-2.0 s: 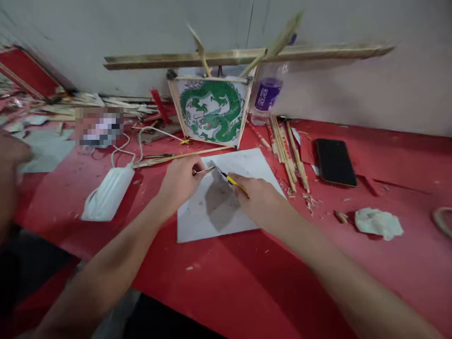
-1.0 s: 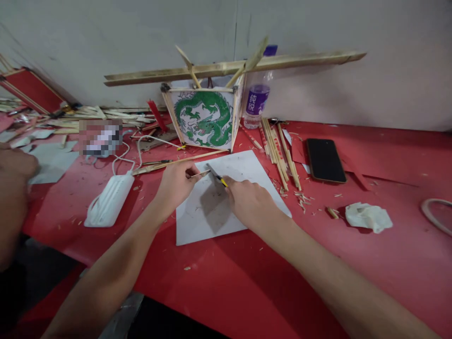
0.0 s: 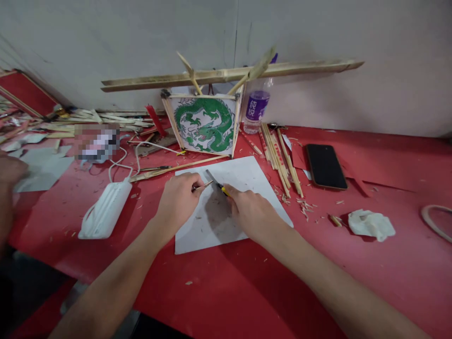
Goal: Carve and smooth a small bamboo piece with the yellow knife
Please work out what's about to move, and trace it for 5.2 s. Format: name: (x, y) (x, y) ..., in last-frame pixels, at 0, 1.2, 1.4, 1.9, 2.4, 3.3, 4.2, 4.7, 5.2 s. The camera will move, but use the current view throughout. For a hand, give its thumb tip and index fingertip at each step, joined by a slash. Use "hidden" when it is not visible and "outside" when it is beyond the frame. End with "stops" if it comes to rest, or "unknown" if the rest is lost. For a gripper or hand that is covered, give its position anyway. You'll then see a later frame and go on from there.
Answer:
yellow utility knife: (222, 188) (226, 192) (225, 192) (222, 189) (223, 186) (237, 189) (231, 202) (233, 203) (239, 196)
small bamboo piece: (203, 186) (208, 186) (209, 187) (210, 189) (210, 187) (206, 187) (210, 191) (204, 194) (209, 196)
left hand: (202, 186)/(203, 190) (198, 189)/(202, 192) (200, 191)/(203, 195) (202, 194)/(205, 197) (202, 197)/(207, 198) (210, 202)/(209, 197) (201, 209)/(209, 206) (200, 198)/(199, 198) (207, 206)/(201, 203)
right hand: (233, 199)/(226, 190) (234, 200)/(224, 192) (235, 201)/(227, 191) (233, 200)/(226, 187) (236, 194)/(226, 182) (240, 189)/(252, 191) (236, 206)/(245, 207) (238, 209)/(247, 211) (242, 203)/(249, 206)

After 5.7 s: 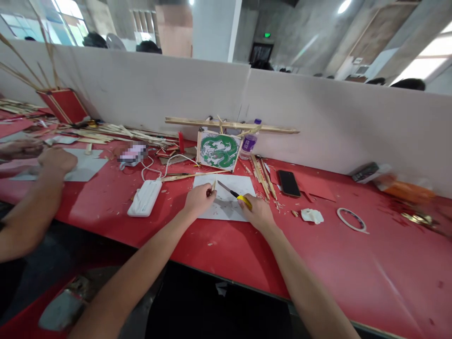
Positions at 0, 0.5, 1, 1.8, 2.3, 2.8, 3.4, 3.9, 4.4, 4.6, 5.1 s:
yellow utility knife: (238, 197) (235, 199) (236, 199) (236, 197) (235, 199) (236, 199) (237, 198) (236, 198) (237, 197) (248, 189) (240, 195)
right hand: (240, 199)/(242, 202) (236, 203)/(239, 207) (236, 203)/(237, 206) (237, 201)/(237, 203) (236, 202)/(238, 207) (237, 202)/(238, 206) (238, 201)/(239, 205) (237, 202)/(239, 207) (238, 201)/(241, 206) (249, 193)/(250, 198) (241, 198)/(242, 203)

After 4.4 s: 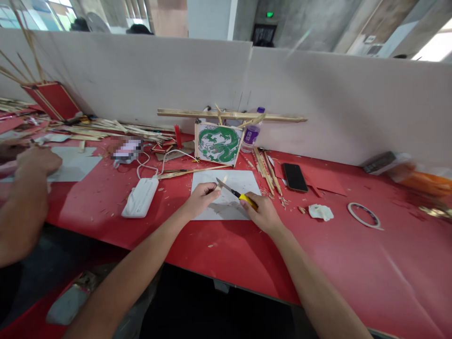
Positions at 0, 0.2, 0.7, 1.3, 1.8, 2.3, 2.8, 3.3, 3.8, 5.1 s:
yellow utility knife: (239, 196) (252, 187) (243, 193) (238, 200) (252, 186) (237, 200) (238, 198) (246, 190) (237, 197) (243, 194)
right hand: (240, 200)/(243, 205) (252, 191)/(253, 196) (243, 197)/(245, 202) (240, 203)/(244, 210) (252, 191)/(254, 197) (238, 203)/(241, 212) (238, 201)/(240, 208) (246, 194)/(247, 198) (239, 201)/(241, 206) (244, 198)/(246, 202)

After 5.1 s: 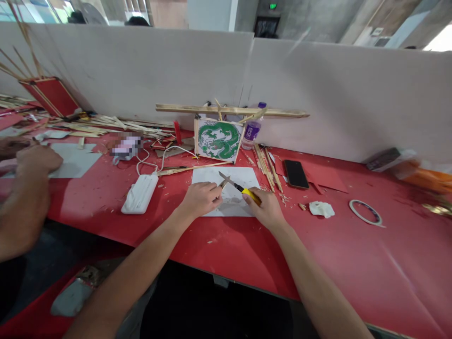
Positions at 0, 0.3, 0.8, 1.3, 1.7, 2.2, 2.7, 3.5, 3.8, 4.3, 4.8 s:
yellow utility knife: (243, 190) (246, 189) (243, 192) (244, 187) (245, 188) (244, 188) (258, 184) (254, 189) (255, 189) (275, 188) (253, 194)
small bamboo piece: (223, 184) (222, 184) (221, 185) (224, 189) (215, 189) (213, 179) (218, 182) (213, 179) (214, 179) (215, 179) (224, 183)
left hand: (217, 192)/(216, 196) (217, 192)/(215, 196) (218, 192)/(214, 197) (221, 196)/(215, 203) (216, 189)/(209, 196) (216, 186)/(207, 192) (217, 186)/(209, 191) (214, 182)/(212, 180) (215, 183)/(214, 180) (215, 183)/(214, 182) (219, 190)/(223, 186)
right hand: (244, 194)/(246, 199) (246, 194)/(249, 199) (244, 195)/(246, 203) (244, 192)/(248, 197) (245, 191)/(246, 195) (244, 192)/(246, 196) (253, 186)/(257, 198) (250, 196)/(252, 199) (246, 194)/(251, 195) (261, 184)/(259, 181) (241, 194)/(251, 202)

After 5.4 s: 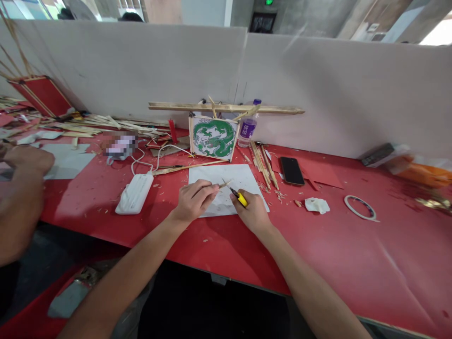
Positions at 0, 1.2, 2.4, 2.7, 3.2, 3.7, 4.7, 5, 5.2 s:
left hand: (215, 192)/(218, 190) (210, 187)/(208, 188) (221, 192)/(211, 197) (221, 192)/(211, 197) (223, 189)/(211, 195) (222, 189)/(208, 196) (219, 196)/(214, 205) (223, 201)/(217, 207) (221, 195)/(213, 202)

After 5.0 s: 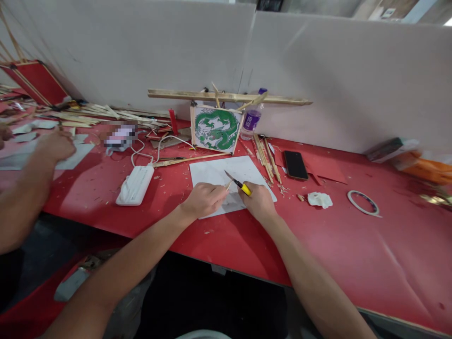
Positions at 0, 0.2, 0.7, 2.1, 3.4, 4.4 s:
left hand: (225, 193)/(219, 199) (223, 187)/(215, 195) (223, 188)/(213, 196) (224, 184)/(211, 190) (224, 183)/(217, 195) (222, 183)/(213, 195)
right hand: (241, 190)/(242, 195) (238, 192)/(240, 197) (236, 195)/(237, 199) (242, 186)/(244, 192) (239, 194)/(238, 196) (240, 189)/(240, 186)

